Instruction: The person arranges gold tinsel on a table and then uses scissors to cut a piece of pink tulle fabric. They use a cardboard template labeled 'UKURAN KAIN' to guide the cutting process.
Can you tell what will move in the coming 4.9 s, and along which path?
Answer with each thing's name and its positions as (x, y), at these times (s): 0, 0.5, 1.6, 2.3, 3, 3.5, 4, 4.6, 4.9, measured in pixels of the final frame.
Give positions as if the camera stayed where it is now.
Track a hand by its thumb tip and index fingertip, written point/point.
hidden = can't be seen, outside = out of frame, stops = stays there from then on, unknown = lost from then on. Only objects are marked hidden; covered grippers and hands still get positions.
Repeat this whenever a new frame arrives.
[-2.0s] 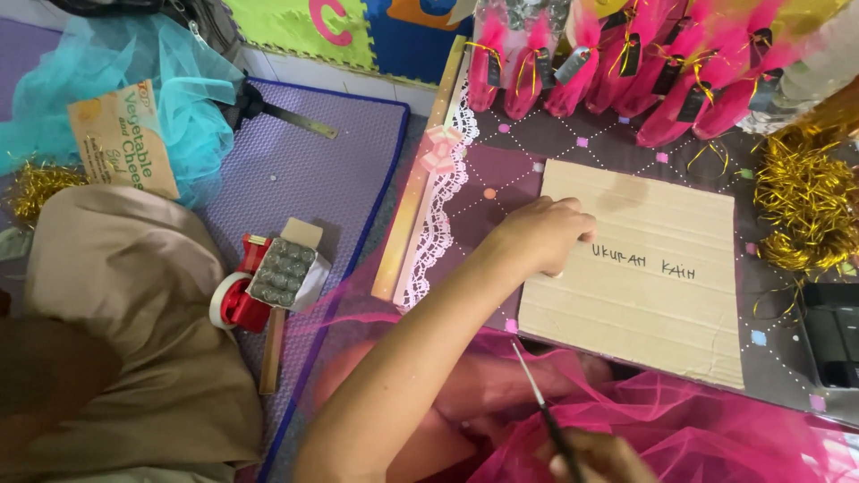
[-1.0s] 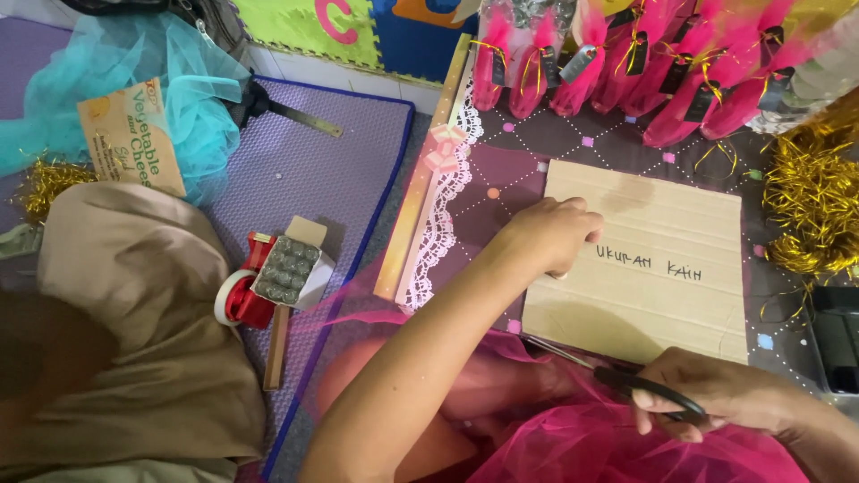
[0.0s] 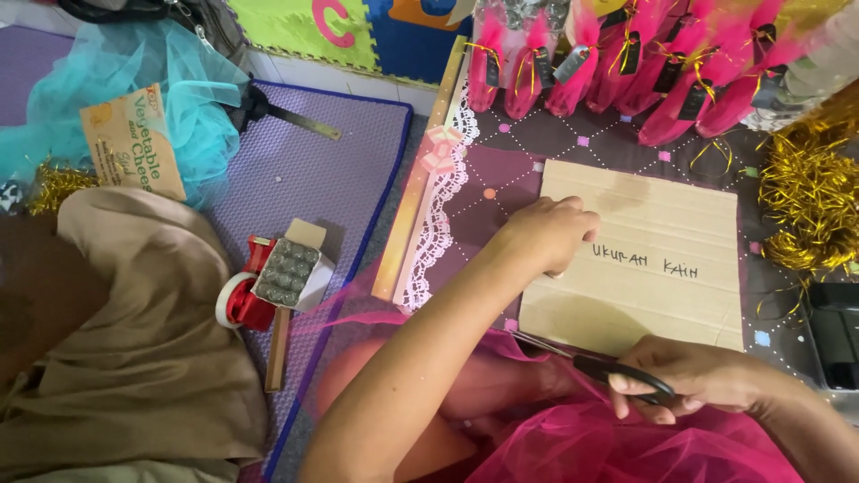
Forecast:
black-handled scissors: (588, 365) (575, 356) hidden hidden hidden (518, 413) (508, 412) (507, 408) (503, 407)
right hand: (615, 376)/(626, 419) (604, 365)/(614, 405) unknown

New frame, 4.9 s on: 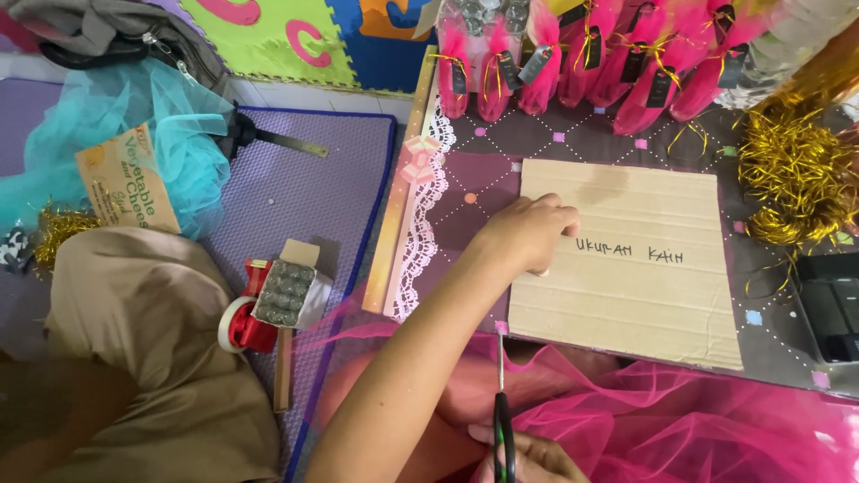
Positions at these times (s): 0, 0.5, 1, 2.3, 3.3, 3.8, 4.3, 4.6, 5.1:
black-handled scissors: (502, 405) (507, 401) (498, 397) (506, 405) (503, 407) (500, 384) (500, 384) (505, 402) (507, 401)
right hand: (509, 453)/(480, 437) (523, 434)/(474, 439) (499, 440)/(472, 412) (506, 443)/(476, 436) (506, 441)/(470, 442) (501, 416)/(466, 412) (496, 412)/(469, 413) (505, 438)/(471, 436) (513, 436)/(475, 441)

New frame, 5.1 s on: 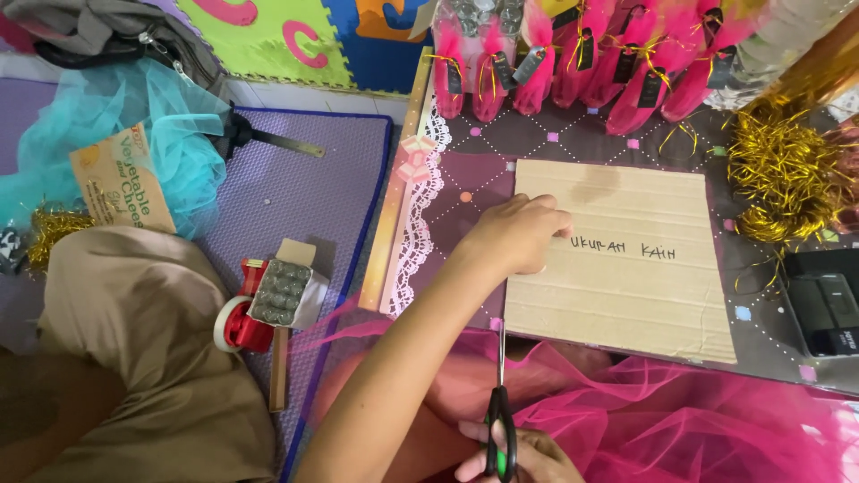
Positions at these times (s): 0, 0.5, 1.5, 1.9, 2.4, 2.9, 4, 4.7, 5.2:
black-handled scissors: (501, 397) (505, 393) (502, 393) (499, 371) (504, 370) (505, 362) (510, 337) (513, 321) (516, 305)
left hand: (523, 249)/(562, 236) (486, 334)/(492, 318) (482, 317)/(481, 316) (482, 317)/(482, 316) (481, 319)/(483, 317) stops
right hand: (507, 431)/(468, 436) (513, 426)/(470, 431) (506, 424)/(469, 431) (503, 401)/(467, 407) (512, 398)/(472, 405) (511, 387)/(477, 399) (518, 355)/(496, 381) (523, 334)/(498, 368) (523, 317)/(500, 351)

